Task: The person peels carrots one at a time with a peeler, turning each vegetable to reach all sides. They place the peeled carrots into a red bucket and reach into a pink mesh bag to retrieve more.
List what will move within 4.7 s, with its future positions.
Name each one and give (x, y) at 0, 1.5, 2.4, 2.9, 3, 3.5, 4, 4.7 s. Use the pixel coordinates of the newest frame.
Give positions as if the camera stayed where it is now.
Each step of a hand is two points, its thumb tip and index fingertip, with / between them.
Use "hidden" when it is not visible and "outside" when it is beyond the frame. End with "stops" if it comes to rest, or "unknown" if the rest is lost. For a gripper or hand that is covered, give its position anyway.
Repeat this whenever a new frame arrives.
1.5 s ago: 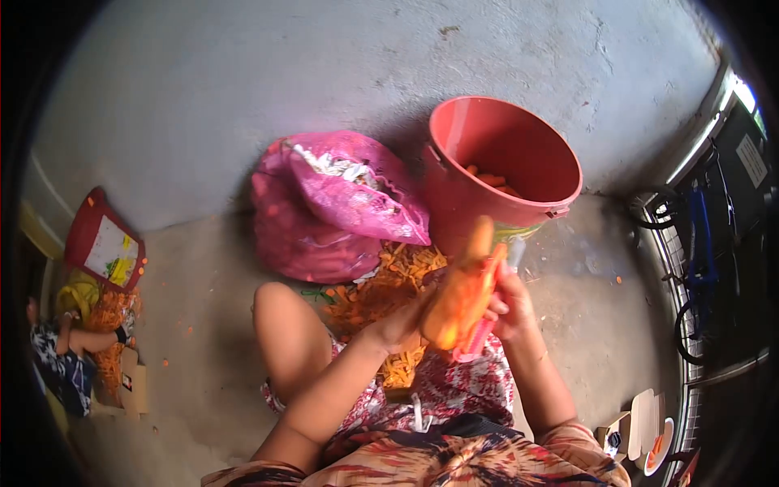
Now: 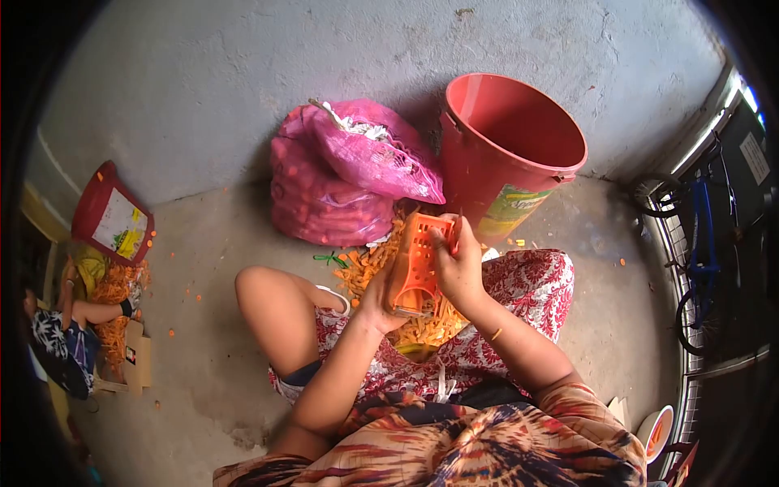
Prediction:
large long carrot: (399, 268) (416, 267) (421, 266) (421, 290) (421, 285) (407, 262) (420, 279) (411, 289)
orange plastic peeler: (420, 262) (466, 211) (447, 227) (423, 259) (444, 222) (466, 197) (442, 212) (420, 256)
small knife: (456, 234) (497, 189) (481, 197) (445, 237) (455, 229) (501, 189) (465, 191) (449, 229)
left hand: (396, 254)/(422, 250) (402, 260)/(429, 265) (411, 254)/(439, 260) (410, 261)/(431, 260) (410, 262)/(433, 268) (393, 252)/(419, 255) (406, 260)/(431, 269) (396, 248)/(423, 253)
right hand: (432, 227)/(436, 223) (479, 180)/(482, 182) (456, 196)/(459, 196) (430, 230)/(436, 219) (454, 198)/(461, 194) (480, 175)/(482, 171) (452, 186)/(456, 185) (428, 227)/(431, 220)

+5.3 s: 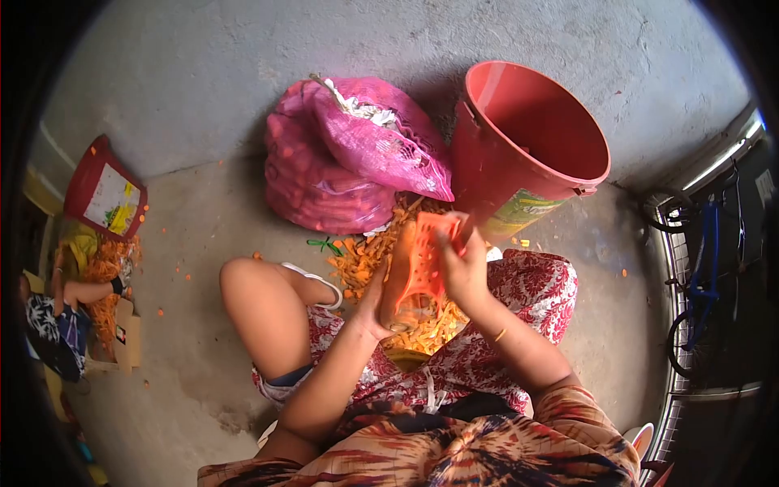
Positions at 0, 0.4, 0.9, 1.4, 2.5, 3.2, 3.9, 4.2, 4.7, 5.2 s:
large long carrot: (397, 280) (422, 295) (409, 308) (409, 282) (415, 295) (408, 312) (404, 307) (417, 295) (418, 296) (398, 298)
orange plastic peeler: (426, 262) (473, 197) (419, 268) (450, 249) (506, 199) (411, 280) (424, 263) (507, 199) (484, 204) (419, 276)
small knife: (465, 234) (504, 184) (452, 243) (490, 225) (551, 191) (437, 252) (457, 241) (554, 185) (515, 195) (456, 249)
left hand: (392, 254)/(421, 255) (406, 277)/(434, 287) (393, 263)/(422, 267) (394, 264)/(425, 271) (398, 273)/(433, 291) (397, 268)/(419, 267) (393, 267)/(425, 281) (404, 274)/(433, 288) (404, 277)/(433, 294) (397, 262)/(426, 261)
right hand: (436, 230)/(439, 226) (493, 174)/(495, 174) (428, 239)/(436, 229) (463, 219)/(464, 218) (536, 178)/(531, 176) (419, 251)/(421, 243) (443, 241)/(448, 230) (535, 177)/(533, 180) (508, 185)/(508, 188) (431, 243)/(437, 233)

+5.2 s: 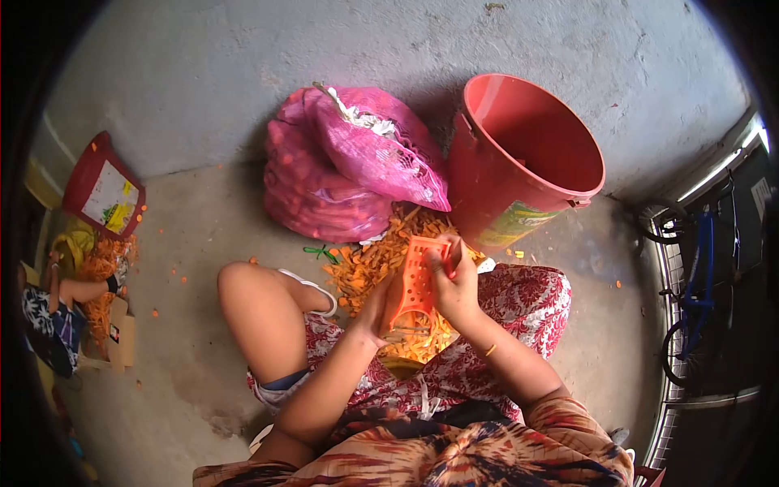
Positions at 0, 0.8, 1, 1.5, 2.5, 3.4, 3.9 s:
large long carrot: (394, 304) (398, 290) (404, 318) (405, 295) (402, 300) (400, 301) (395, 297)
orange plastic peeler: (416, 282) (426, 275) (410, 286) (447, 248) (433, 264) (423, 292) (469, 265)
small knife: (453, 257) (462, 244) (442, 257) (484, 226) (469, 243) (457, 272) (501, 242)
left hand: (394, 269)/(422, 269) (393, 267)/(420, 267) (397, 271)/(418, 269) (395, 273)/(423, 281) (389, 271)/(415, 278) (395, 278)/(421, 284) (411, 309)/(405, 288)
right hand: (428, 251)/(434, 241) (437, 242)/(440, 237) (422, 257)/(426, 248) (459, 222)/(462, 219) (447, 236)/(448, 232) (435, 263)/(442, 255) (482, 240)/(483, 239)

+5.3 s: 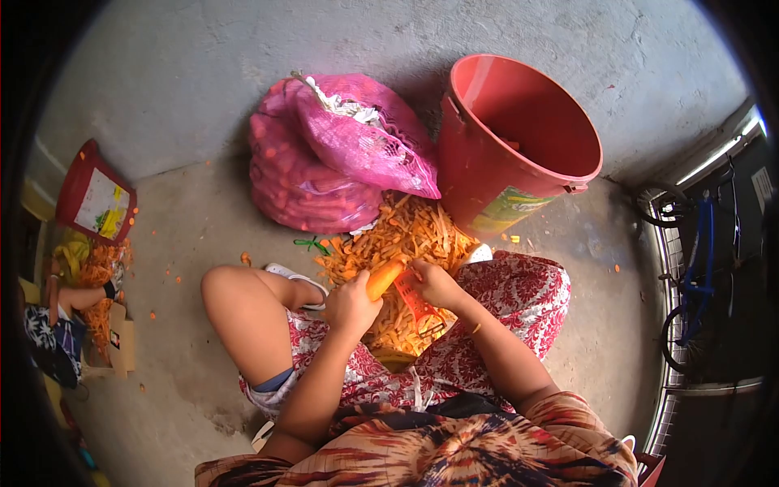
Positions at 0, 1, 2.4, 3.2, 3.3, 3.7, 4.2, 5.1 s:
large long carrot: (380, 281) (402, 294) (375, 275) (379, 273) (379, 273) (385, 282) (389, 285) (404, 298)
orange plastic peeler: (416, 298) (404, 342) (408, 303) (406, 300) (406, 300) (411, 309) (416, 315) hidden
left hand: (378, 297)/(365, 282) (428, 308)/(418, 284) (376, 293)/(359, 277) (380, 290)/(362, 274) (381, 291)/(364, 276) (389, 301)/(377, 285) (390, 305)/(375, 288) (408, 324)/(413, 303)
right hand: (410, 281)/(414, 274) (385, 313)/(375, 296) (403, 289)/(406, 281) (401, 285)/(405, 279) (402, 285)/(406, 279) (406, 288)/(407, 284) (407, 290)/(408, 282) (394, 301)/(391, 291)

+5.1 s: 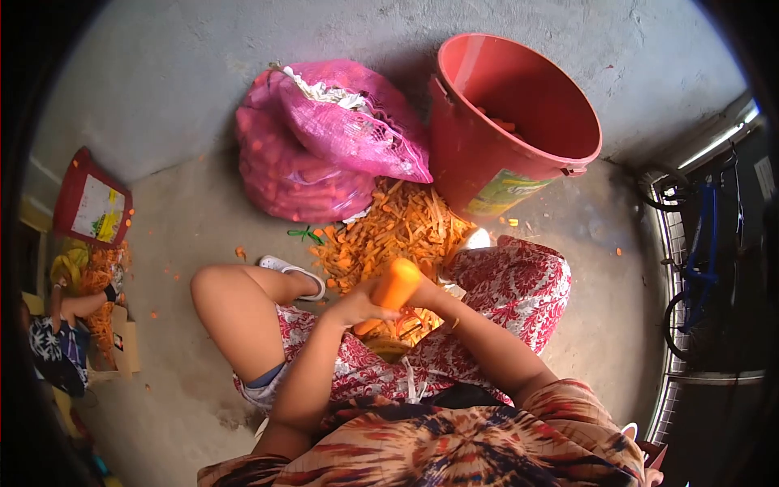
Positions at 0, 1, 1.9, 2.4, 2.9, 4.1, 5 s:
large long carrot: (392, 290) (391, 285) (391, 284) (395, 310) (504, 71) (470, 110) (470, 110)
orange plastic peeler: hidden (447, 235) (447, 233) (495, 225) (515, 221) (411, 221) (452, 206)
small knife: hidden (470, 209) (481, 211) (537, 209) (549, 211) (392, 204) (432, 180)
left hand: (396, 317)/(403, 294) (388, 298)/(380, 266) (398, 303)/(389, 269) (374, 324)/(381, 304) (442, 68)/(436, 60) (387, 143)/(382, 145) (404, 148)/(402, 146)
right hand: (386, 292)/(383, 281) (454, 211)/(453, 214) (465, 209)/(459, 212) (519, 199)/(515, 203) (530, 201)/(521, 198) (404, 207)/(406, 200) (445, 185)/(449, 182)

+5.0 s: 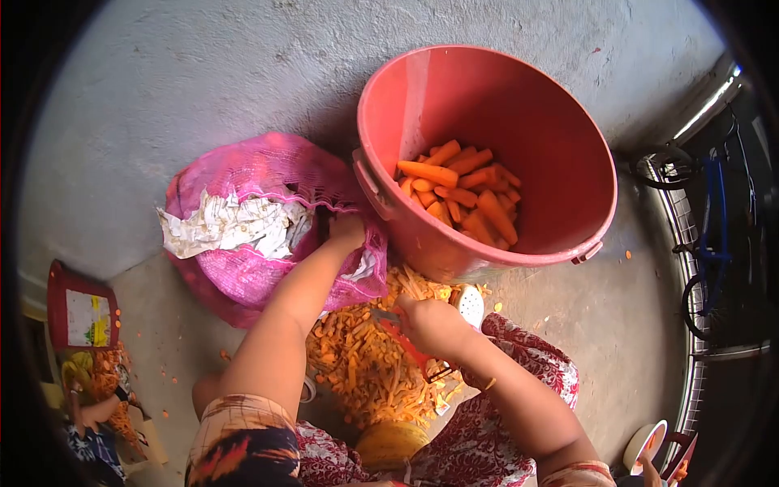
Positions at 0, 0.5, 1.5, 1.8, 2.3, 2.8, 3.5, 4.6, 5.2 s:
short thick carrot: hidden hidden (336, 363) (334, 360) (326, 366) (332, 380) stops
orange plastic peeler: (416, 348) (413, 328) (345, 316) (317, 334) (340, 315) (374, 273) (327, 338) (319, 350) (322, 354)
small knife: (386, 317) (404, 282) (377, 268) (344, 286) (383, 274) (422, 239) (356, 290) (358, 312) (363, 316)
left hand: (359, 229)/(357, 224) (370, 235)/(363, 223) (307, 327)/(341, 330) (308, 323)/(334, 320) (305, 332)/(333, 338) (315, 346)/(343, 360) (311, 340)/(337, 342) (313, 339)/(334, 331) (314, 343)/(341, 347)
right hand: (403, 322)/(409, 311) (404, 297)/(416, 288) (339, 289)/(339, 283) (310, 303)/(311, 297) (340, 280)/(339, 276) (390, 228)/(388, 233) (326, 299)/(332, 298) (316, 312)/(321, 314) (318, 318)/(319, 315)

